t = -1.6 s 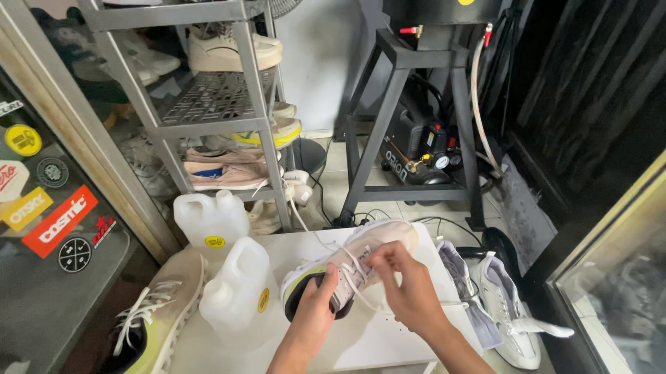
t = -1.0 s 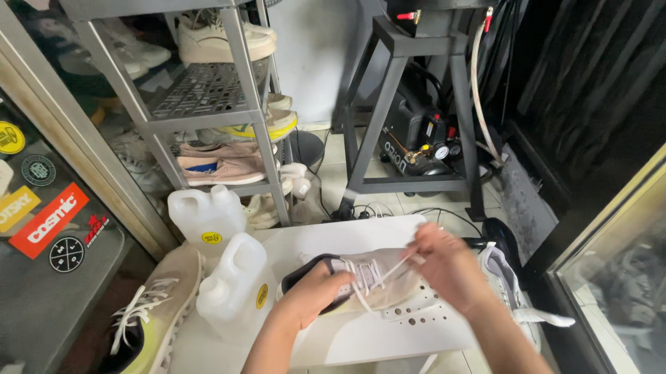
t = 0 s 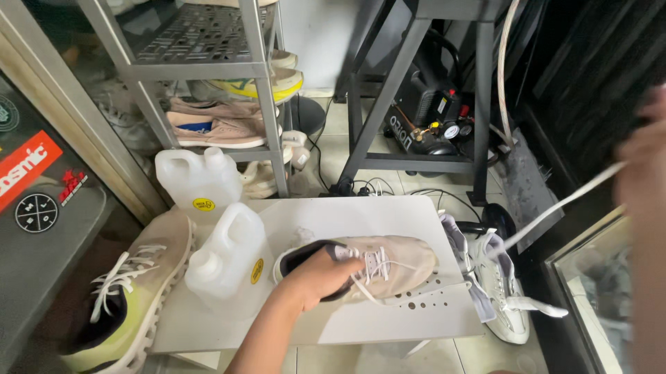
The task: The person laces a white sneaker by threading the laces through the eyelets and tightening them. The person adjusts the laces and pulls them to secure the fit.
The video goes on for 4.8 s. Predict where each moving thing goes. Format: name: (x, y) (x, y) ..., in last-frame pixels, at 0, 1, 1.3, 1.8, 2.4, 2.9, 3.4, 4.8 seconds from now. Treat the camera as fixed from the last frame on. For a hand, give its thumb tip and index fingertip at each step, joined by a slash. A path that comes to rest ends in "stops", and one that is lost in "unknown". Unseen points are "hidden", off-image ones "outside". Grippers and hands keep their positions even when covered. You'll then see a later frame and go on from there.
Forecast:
white shoelace: (377, 266) (371, 246) (371, 246) (373, 251) (370, 252) (364, 254) (362, 255) (349, 239)
left hand: (364, 267)/(371, 266) (371, 241)/(364, 245) (358, 240)/(348, 252) (358, 248)/(345, 267) (353, 242)/(352, 237) (341, 252)/(350, 247) (344, 252)/(352, 247) (338, 253)/(342, 238)
right hand: (627, 105)/(622, 112) (380, 218)/(371, 211) (378, 223)/(368, 219) (381, 231)/(372, 232) (374, 231)/(368, 228) (370, 234)/(366, 235) (372, 239)/(370, 246) (356, 249)/(350, 248)

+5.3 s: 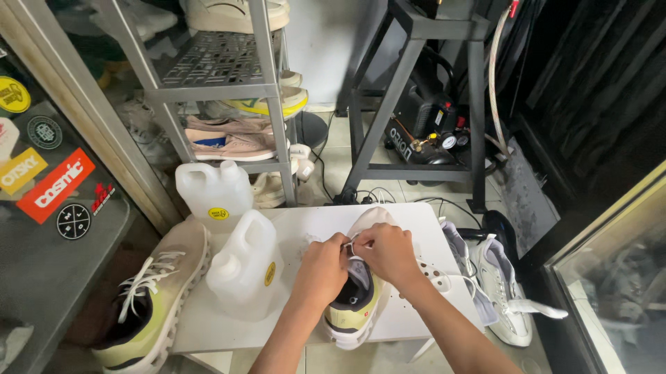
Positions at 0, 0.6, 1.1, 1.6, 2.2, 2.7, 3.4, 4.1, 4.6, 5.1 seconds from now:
beige and lime sneaker: (360, 275) (363, 266) (369, 252) (367, 248) (370, 243) (399, 235) (384, 238) (364, 219) (358, 216) (361, 254)
white shoelace: (353, 250) (367, 243) (370, 242) (368, 240) (370, 241) (398, 245) (384, 253) (366, 226) (356, 223) (364, 243)
left hand: (344, 258)/(347, 251) (333, 267)/(346, 245) (343, 263)/(350, 237) (339, 263)/(342, 239) (339, 258)/(346, 238) (359, 298)/(356, 279) (360, 271)/(372, 255) (350, 240)/(361, 222) (333, 227)/(340, 224) (356, 241)/(351, 236)
right hand: (357, 256)/(357, 258) (553, 217)/(548, 219) (459, 250)/(459, 235) (381, 259)/(382, 254) (447, 261)/(444, 247) (462, 200)/(441, 207) (432, 199)/(413, 203) (386, 255)/(379, 260) (424, 304)/(432, 321) outside

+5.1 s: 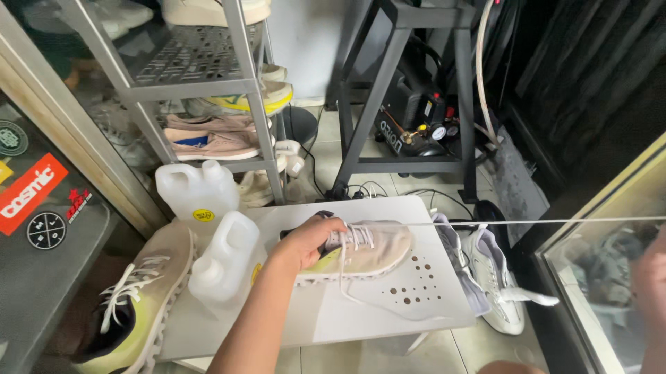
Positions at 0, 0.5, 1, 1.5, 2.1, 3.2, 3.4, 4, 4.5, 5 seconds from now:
left hand: (346, 236)/(341, 231) (351, 235)/(345, 230) (358, 227)/(347, 243) (345, 239)/(332, 246) (349, 237)/(338, 245) (351, 244)/(339, 251) (351, 242)/(337, 249) (353, 239)/(335, 247) (355, 237)/(345, 244) (347, 234)/(346, 246)
right hand: (658, 240)/outside (381, 204)/(382, 203) (367, 211)/(367, 210) (360, 221)/(360, 215) (361, 227)/(359, 222) (365, 231)/(359, 236) (362, 231)/(357, 239) (359, 232)/(360, 236) (359, 237)/(356, 238) (363, 245)/(364, 239)

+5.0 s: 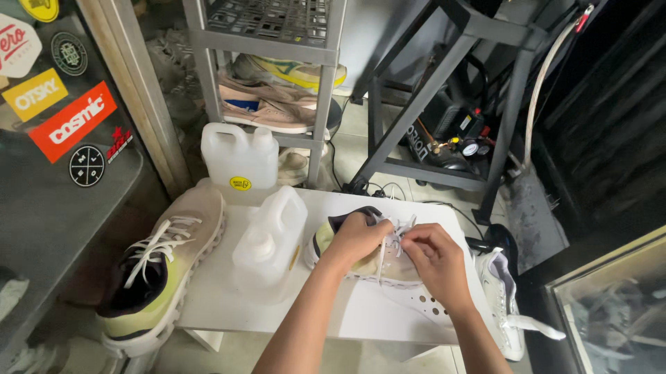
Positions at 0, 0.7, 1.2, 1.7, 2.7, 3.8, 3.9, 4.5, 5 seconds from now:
beige and lime sneaker: (377, 251) (378, 250) (391, 245) (392, 246) (398, 231) (408, 247) (408, 247) (401, 247) (408, 267)
white shoelace: (393, 236) (389, 236) (393, 235) (396, 233) (397, 231) (414, 231) (421, 237) (408, 227) (438, 232)
left hand: (394, 231)/(384, 244) (385, 222)/(382, 235) (403, 198)/(380, 218) (414, 213)/(376, 216) (375, 251)/(385, 226) (399, 210)/(374, 220) (413, 231)/(411, 222) (405, 256)/(399, 251) (420, 264)/(412, 261)
right hand: (408, 246)/(409, 240) (397, 245)/(394, 246) unknown

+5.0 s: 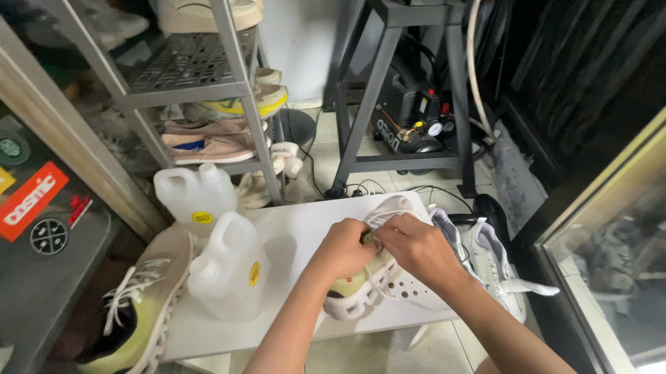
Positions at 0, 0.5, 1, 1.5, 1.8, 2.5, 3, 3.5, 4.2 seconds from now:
beige and lime sneaker: (369, 260) (375, 264) (376, 256) (368, 257) (375, 256) (371, 252) (363, 205) (352, 199) (351, 241)
white shoelace: (381, 220) (385, 227) (375, 225) (386, 222) (385, 227) (369, 234) (364, 212) (350, 219) (356, 242)
left hand: (378, 254)/(375, 253) (370, 257)/(384, 259) (378, 245)/(373, 255) (320, 218)/(333, 220) (367, 254)/(355, 222) (333, 220)/(369, 230) (324, 203)/(364, 190) (310, 223)/(340, 197) (353, 209)/(365, 226)
right hand: (386, 237)/(387, 246) (387, 253)/(384, 251) (396, 263)/(391, 244) (391, 259)/(389, 239) (398, 262)/(390, 240) (370, 278)/(368, 271) (430, 293)/(421, 305) (434, 242)/(411, 235) (388, 268)/(385, 255)

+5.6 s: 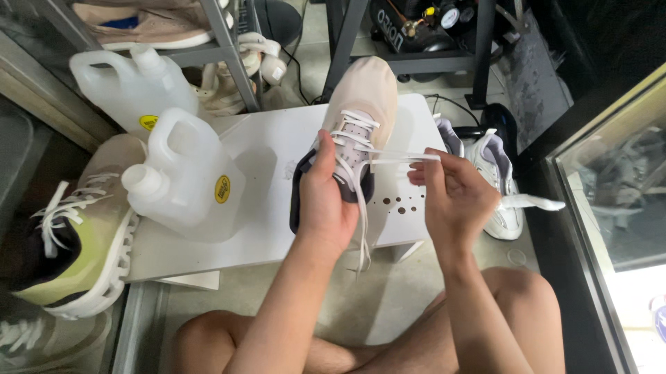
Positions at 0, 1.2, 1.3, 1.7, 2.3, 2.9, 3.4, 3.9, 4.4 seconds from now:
beige and lime sneaker: (352, 140) (364, 171) (361, 168) (369, 155) (363, 155) (367, 155) (348, 166) (344, 176) (344, 176)
white shoelace: (355, 151) (360, 166) (357, 165) (363, 140) (360, 140) (367, 143) (350, 151) (350, 145) (343, 141)
left hand: (327, 125)/(349, 129) (343, 111)/(368, 137) (341, 111)/(379, 132) (348, 111)/(394, 119) (330, 107)/(371, 122) (336, 107)/(384, 120) (317, 160)/(336, 143) (325, 153)/(328, 156) (193, 69)/(225, 60)
right hand: (434, 167)/(428, 159) (377, 153)/(386, 163) (375, 149)/(387, 158) (357, 58)/(352, 77) (410, 71)/(381, 90) (407, 104)/(392, 116) (370, 129)/(354, 123) (360, 194)/(372, 169) (450, 145)/(445, 165)

